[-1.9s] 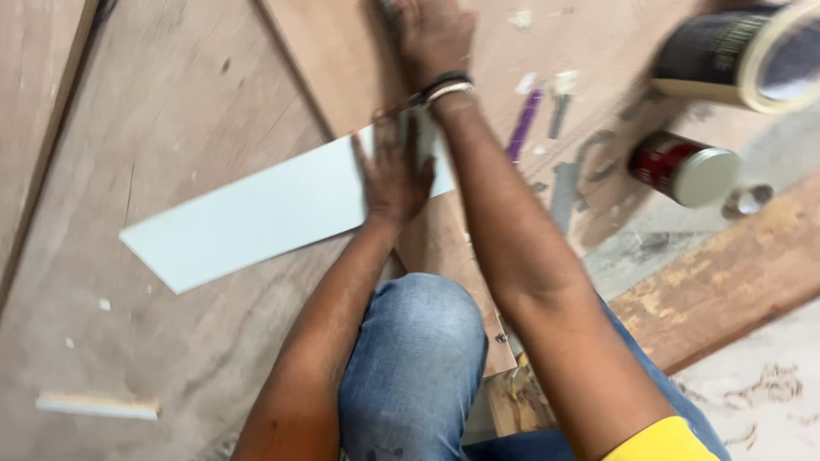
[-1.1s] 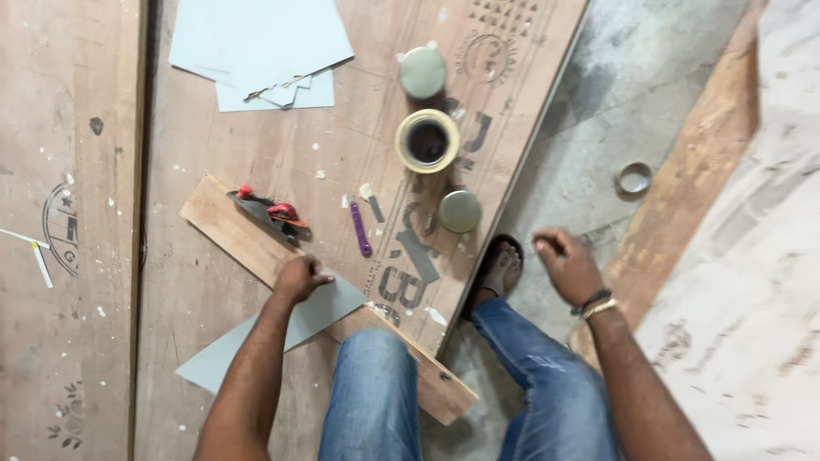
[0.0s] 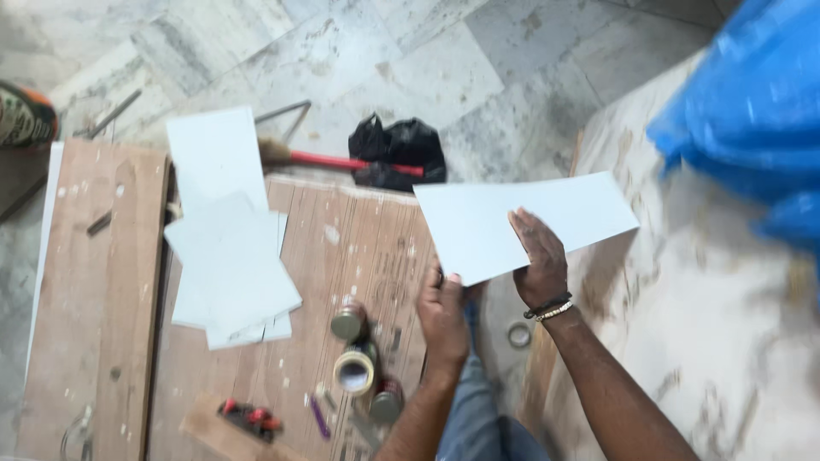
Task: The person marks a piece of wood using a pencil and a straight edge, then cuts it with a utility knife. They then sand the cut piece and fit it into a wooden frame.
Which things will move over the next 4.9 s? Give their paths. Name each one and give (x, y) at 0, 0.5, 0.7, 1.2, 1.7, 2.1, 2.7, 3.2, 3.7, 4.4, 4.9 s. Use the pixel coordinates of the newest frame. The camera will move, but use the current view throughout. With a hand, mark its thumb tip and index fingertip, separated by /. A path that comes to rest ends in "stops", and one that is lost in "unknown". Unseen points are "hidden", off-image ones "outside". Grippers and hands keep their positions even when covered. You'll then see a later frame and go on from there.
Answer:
long grey and white laminate strip: (519, 224) (541, 28) (579, 16) outside outside outside outside outside outside outside outside
left hand: (452, 272)/(462, 253) outside outside outside outside outside outside outside outside outside outside
right hand: (509, 250)/(517, 217) (489, 94)/(489, 96) (523, 54)/(528, 66) outside outside outside outside outside outside outside outside

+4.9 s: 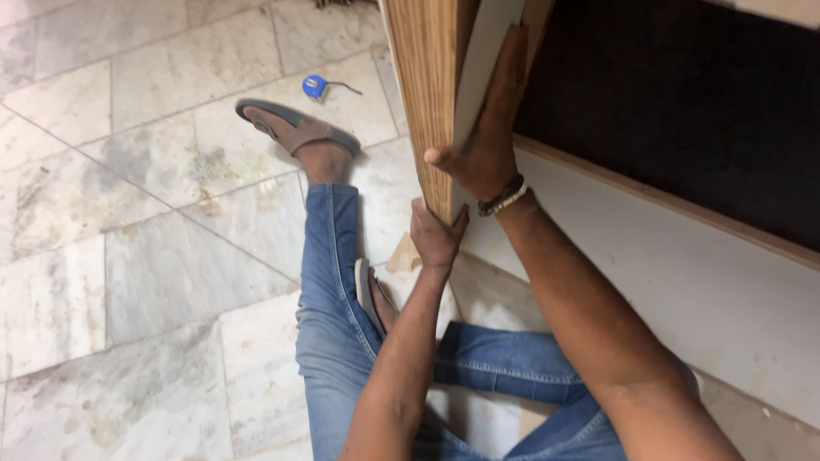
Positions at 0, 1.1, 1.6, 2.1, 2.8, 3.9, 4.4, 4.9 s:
long grey and white laminate strip: (487, 58) (522, 45) (485, 145) (535, 34) hidden (474, 203) (511, 56) (504, 48)
left hand: (467, 208)/(430, 199) (467, 206)/(434, 194) (466, 209)/(435, 195) (465, 206)/(434, 192) (458, 225)/(431, 211) (455, 234)/(433, 220) (453, 247)/(420, 198) (473, 130)/(431, 97)
right hand: (428, 161)/(505, 46) (455, 84)/outside unknown

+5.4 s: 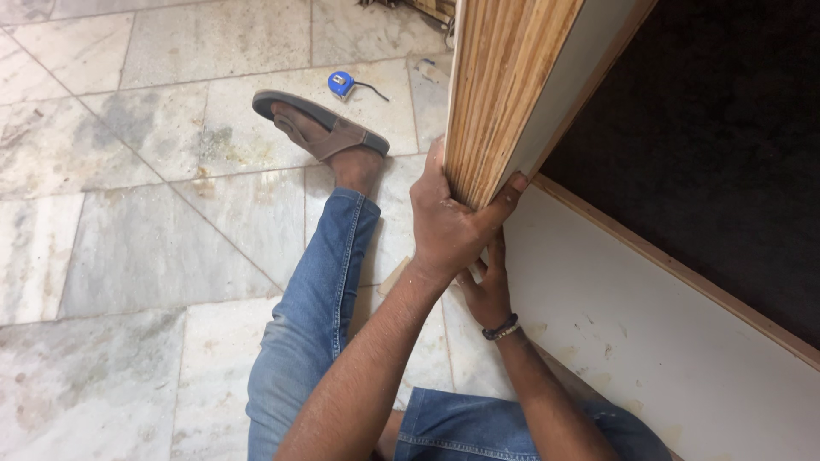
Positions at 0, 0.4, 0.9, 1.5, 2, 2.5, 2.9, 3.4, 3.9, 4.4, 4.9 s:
long grey and white laminate strip: (577, 77) (582, 70) (579, 74) (529, 151) hidden hidden hidden hidden (490, 261) (485, 255) hidden
left hand: (522, 180)/(479, 135) (521, 181)/(476, 131) (516, 185)/(481, 141) (513, 184)/(471, 141) (506, 235)/(454, 155) (456, 296)/(441, 241) (461, 278)/(443, 257) (458, 278)/(440, 251) (459, 277)/(441, 254) (507, 220)/(454, 126) (514, 188)/(473, 110)
right hand: (453, 263)/(496, 217) (443, 248)/(523, 181) (444, 250)/(525, 183) (473, 241)/(531, 178) (476, 240)/(484, 216) (499, 258)/(505, 242) (479, 259)/(490, 238) (469, 265)/(502, 220) (458, 280)/(509, 221) (447, 276)/(505, 201) (696, 74)/(727, 45)

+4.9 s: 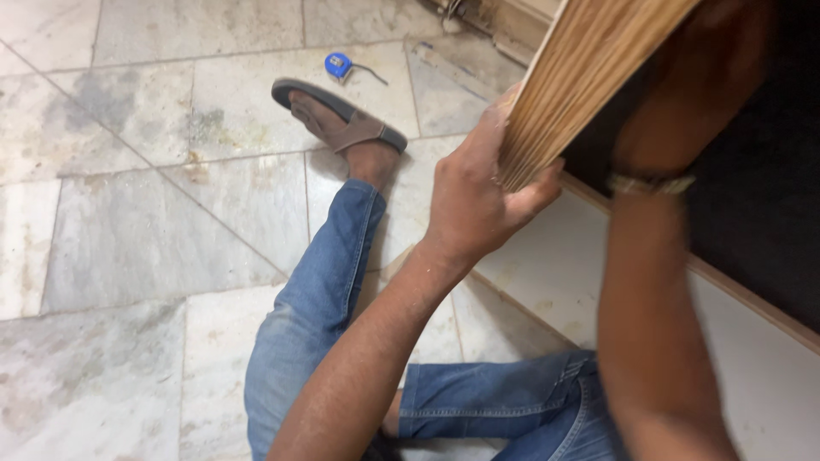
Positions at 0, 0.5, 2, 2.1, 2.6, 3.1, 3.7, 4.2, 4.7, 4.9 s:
long grey and white laminate strip: hidden hidden (552, 93) (553, 91) (556, 82) (590, 29) hidden hidden hidden hidden
left hand: (555, 167)/(520, 91) (553, 162)/(519, 84) (585, 115)/(617, 77) (586, 116)/(623, 75) (580, 118)/(636, 66) (566, 112)/(632, 53) (595, 98)/(663, 47) (569, 121)/(655, 59) (536, 191)/(472, 126) (497, 227)/(464, 174)
right hand: (704, 61)/(733, 33) (721, 20)/(739, 3) (494, 222)/(496, 209) (494, 221)/(496, 208) (489, 223)/(501, 203) (486, 227)/(506, 196) (485, 223)/(499, 200) (480, 235)/(488, 216) (479, 216)/(488, 190) (498, 210)/(493, 195)

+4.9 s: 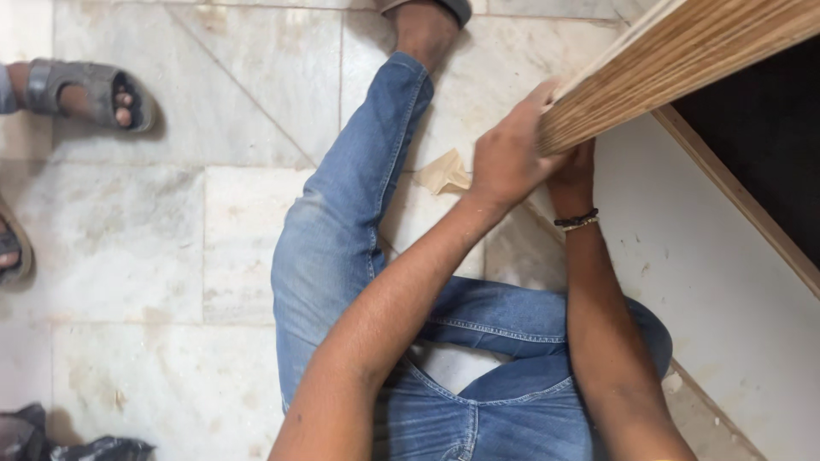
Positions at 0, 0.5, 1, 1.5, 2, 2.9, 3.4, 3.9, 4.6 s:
long grey and white laminate strip: hidden hidden (719, 6) outside outside (550, 185) (490, 235) (552, 362) (431, 284)
left hand: (574, 147)/(555, 72) (549, 163)/(541, 108) (554, 162)/(544, 114) (554, 161)/(541, 114) (554, 160)/(543, 111) (528, 208)/(500, 160) (460, 187)/(462, 172) (262, 359)/(274, 355) outside
right hand: (567, 126)/(565, 107) (534, 161)/(566, 119) (543, 161)/(592, 105) outside outside unknown

